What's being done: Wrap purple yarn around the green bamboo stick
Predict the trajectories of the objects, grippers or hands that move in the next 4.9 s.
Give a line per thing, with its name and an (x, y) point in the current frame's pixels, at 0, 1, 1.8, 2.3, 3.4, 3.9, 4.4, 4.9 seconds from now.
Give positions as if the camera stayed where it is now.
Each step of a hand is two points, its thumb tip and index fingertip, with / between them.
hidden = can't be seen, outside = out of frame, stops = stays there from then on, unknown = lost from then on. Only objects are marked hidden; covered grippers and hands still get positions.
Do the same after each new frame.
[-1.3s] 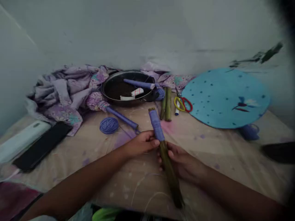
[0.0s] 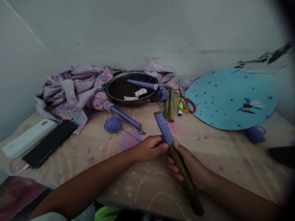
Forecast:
green bamboo stick partly wrapped in purple yarn: (176, 157) (171, 151) (166, 145) (163, 141) (163, 139) stops
left hand: (170, 145)/(171, 149) (167, 139)/(165, 140) (161, 132)/(159, 135) (158, 129)/(156, 132) (155, 127)/(154, 130) stops
right hand: (171, 141)/(168, 154) (170, 150)/(167, 150) (172, 149)/(165, 150) (170, 148)/(166, 149) (172, 145)/(165, 150) stops

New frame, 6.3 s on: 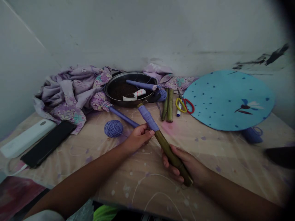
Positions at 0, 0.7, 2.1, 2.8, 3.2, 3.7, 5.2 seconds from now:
green bamboo stick partly wrapped in purple yarn: (163, 142) (163, 141) (166, 147) stops
left hand: (155, 131)/(154, 133) (156, 132)/(155, 133) (159, 138)/(159, 135) (160, 137)/(157, 137) (160, 138)/(159, 137) (161, 141)/(159, 138) (161, 141)/(158, 139)
right hand: (169, 146)/(164, 155) (169, 145)/(163, 152) (169, 148)/(167, 156) (167, 150)/(164, 151) (168, 148)/(163, 154) (167, 151)/(162, 150) (168, 151)/(161, 150)

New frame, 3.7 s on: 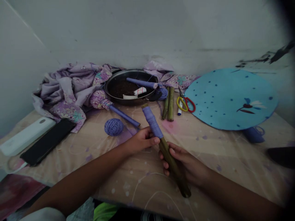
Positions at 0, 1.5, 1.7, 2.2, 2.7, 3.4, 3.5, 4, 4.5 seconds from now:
green bamboo stick partly wrapped in purple yarn: (165, 148) (165, 147) (165, 147) (165, 146) (165, 145) (174, 158) (174, 159) (178, 158) (179, 156)
ball of purple yarn: (114, 127) (114, 127) (114, 127) (114, 127) (114, 127) (114, 127) (114, 127) (114, 131) (148, 175)
left hand: (161, 140)/(160, 137) (162, 140)/(159, 138) (162, 138)/(160, 137) (162, 138)/(161, 137) (160, 137)/(160, 137) (169, 153)/(169, 149) (170, 154)/(167, 151) (144, 140)/(144, 128) (147, 188)/(157, 172)
right hand: (168, 151)/(163, 149) (168, 150)/(162, 149) (169, 149)/(161, 151) (170, 151)/(166, 151) (171, 144)/(165, 156) (172, 146)/(164, 147) (171, 146)/(166, 145) (172, 141)/(171, 149) (173, 140)/(169, 151)

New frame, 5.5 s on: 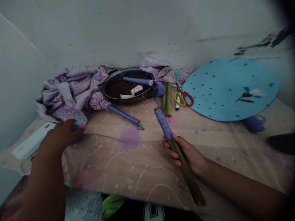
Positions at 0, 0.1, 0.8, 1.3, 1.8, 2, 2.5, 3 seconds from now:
ball of purple yarn: (76, 137) (72, 135) (130, 160) (87, 119) (108, 129) (96, 129) (118, 137) (143, 156)
right hand: (171, 135)/(168, 146) (171, 135)/(168, 146) (171, 135)/(168, 145) (171, 135)/(168, 144) (170, 135)/(169, 142) (170, 135)/(169, 142) (175, 138)/(162, 138) (169, 129)/(163, 136)

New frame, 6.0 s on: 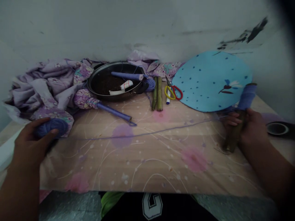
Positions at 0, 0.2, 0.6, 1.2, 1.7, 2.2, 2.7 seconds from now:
green bamboo stick partly wrapped in purple yarn: (239, 118) (224, 118) (173, 130) (162, 137) (170, 130) (171, 130) (164, 140)
ball of purple yarn: hidden (79, 124) (86, 113) (70, 125) stops
right hand: (240, 112)/(245, 110) (225, 111)/(222, 113) (169, 119)/(169, 122) (161, 128)/(157, 132) (169, 122)/(163, 121) (169, 123)/(166, 124) (161, 133)/(161, 131)

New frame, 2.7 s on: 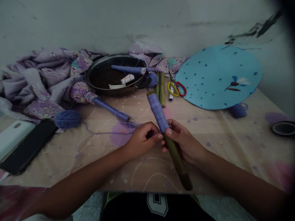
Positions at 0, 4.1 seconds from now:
green bamboo stick partly wrapped in purple yarn: (168, 138) (158, 134)
left hand: (165, 136)/(158, 134) (155, 128)/(153, 125)

